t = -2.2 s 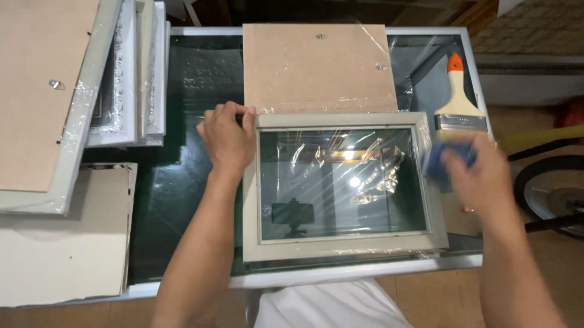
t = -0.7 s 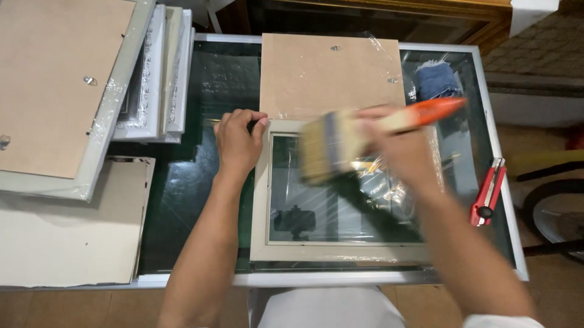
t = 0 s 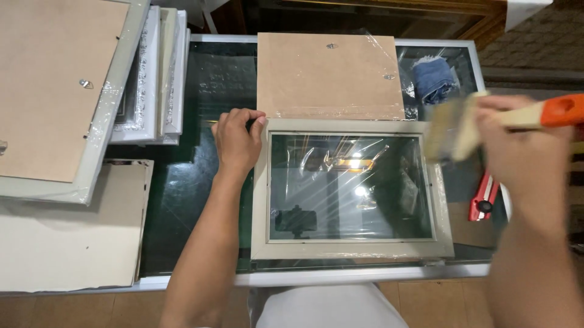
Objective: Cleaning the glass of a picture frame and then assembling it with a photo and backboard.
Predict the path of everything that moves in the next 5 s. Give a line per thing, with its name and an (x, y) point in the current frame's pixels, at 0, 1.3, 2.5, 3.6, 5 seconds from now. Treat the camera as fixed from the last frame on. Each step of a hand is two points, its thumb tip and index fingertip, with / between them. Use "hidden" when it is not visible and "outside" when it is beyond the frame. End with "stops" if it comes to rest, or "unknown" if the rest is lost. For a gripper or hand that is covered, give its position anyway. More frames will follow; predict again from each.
paintbrush with orange-tipped handle: (484, 122) (374, 200) (392, 152) (330, 115) (337, 196)
right hand: (481, 118)/(478, 105) (367, 202)/(357, 182) (394, 158)/(383, 146) (325, 121)/(329, 111) (336, 207)/(327, 194)

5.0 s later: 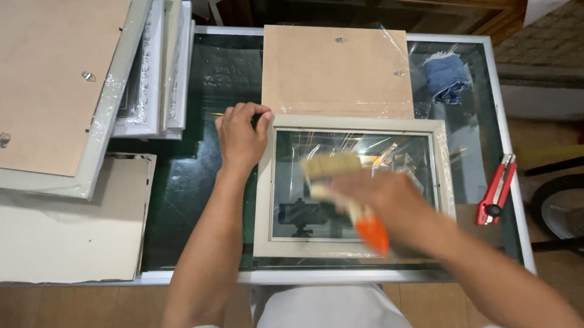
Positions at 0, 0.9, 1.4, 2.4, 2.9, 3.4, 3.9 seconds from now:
paintbrush with orange-tipped handle: (345, 194) (395, 149) (443, 195) (366, 195) (339, 175) (498, 161) (395, 124)
right hand: (343, 205)/(334, 192) (394, 156)/(389, 142) (438, 207)/(421, 192) (353, 192)/(353, 180) (331, 181)/(326, 160) (498, 153)/(500, 145) (383, 125)/(385, 109)

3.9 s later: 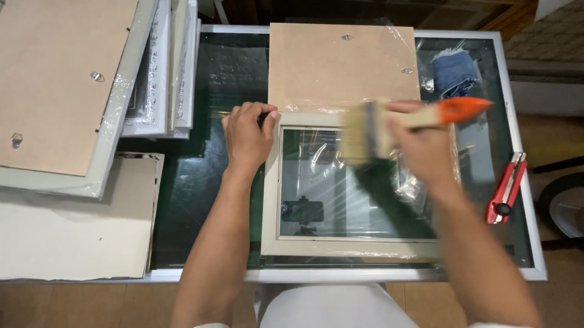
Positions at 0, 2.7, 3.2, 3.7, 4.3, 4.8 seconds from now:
paintbrush with orange-tipped handle: (400, 122) (497, 96) stops
red tulip print with plain cream back: (70, 220) hidden hidden (51, 266) (364, 275) (395, 227)
right hand: (387, 122)/(390, 107) (396, 147)/(398, 125) (397, 146)/(398, 123) (401, 148)/(403, 123) (448, 240)/(435, 219) (482, 237)/(495, 230)

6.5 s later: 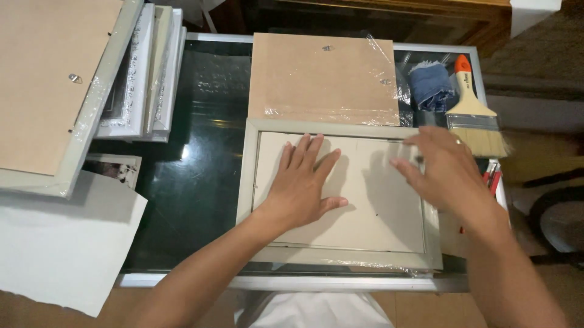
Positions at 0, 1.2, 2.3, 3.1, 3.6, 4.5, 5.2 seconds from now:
brown backboard with metal hangers: (324, 79) (324, 79) (324, 79) (324, 79) (324, 79) (327, 82) (349, 214)
clear plastic film: (328, 84) (341, 71) (351, 169) (356, 193) (342, 189) (334, 186) hidden
left hand: (343, 198)/(329, 151) (328, 167)/(306, 127) (297, 152)/(293, 152) (273, 202)/(276, 204) (317, 259)/(319, 227) (352, 275)/(356, 235) (350, 264)/(350, 234)
right hand: (398, 161)/(409, 144) (394, 89)/(396, 65) (415, 177)/(417, 177) (447, 208)/(435, 207) (411, 251)/(405, 241) (324, 66)/(343, 40) (354, 155)/(357, 146)

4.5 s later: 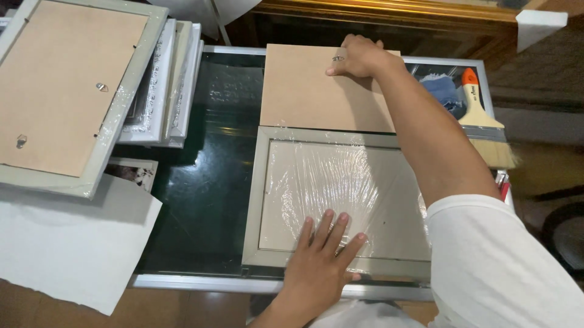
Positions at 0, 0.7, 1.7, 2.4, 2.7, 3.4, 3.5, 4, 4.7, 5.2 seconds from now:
brown backboard with metal hangers: (332, 89) (354, 215) (348, 198) stops
left hand: (358, 278)/(361, 237) (355, 266)/(355, 236) (312, 266)/(312, 241) (293, 238)/(283, 210) (288, 169)/(286, 151) (303, 139)/(301, 142) (299, 140)/(296, 140) (259, 189)/(251, 192) (284, 232)/(285, 225) (294, 249)/(296, 241)
right hand: (329, 74)/(347, 50) (359, 157)/(361, 149) (368, 265)/(375, 205) (383, 259)/(401, 207) (400, 161)/(405, 155) (396, 149)/(398, 149) (396, 148)/(398, 148) (433, 194)/(435, 202) (414, 249)/(411, 239) (416, 261)/(396, 248)

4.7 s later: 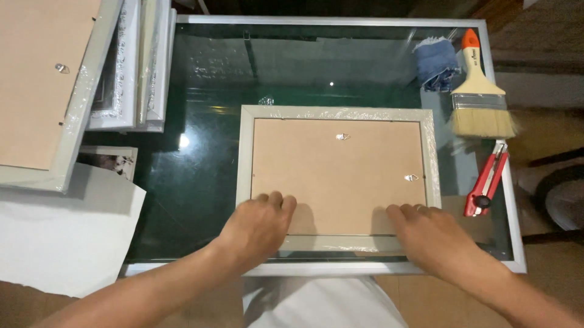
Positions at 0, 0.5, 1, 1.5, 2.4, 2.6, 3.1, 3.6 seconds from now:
left hand: (274, 216)/(275, 208) (284, 233)/(287, 224) (257, 184)/(252, 184) (250, 175)/(242, 180) (285, 116)/(286, 121) (287, 117)/(288, 124) (245, 166)/(237, 168) (243, 167)/(237, 171)
right hand: (407, 230)/(404, 220) (409, 242)/(389, 230) (417, 178)/(423, 192) (424, 181)/(436, 188) (399, 121)/(397, 122) (392, 123)/(390, 124) (429, 176)/(435, 188) (415, 178)/(426, 187)

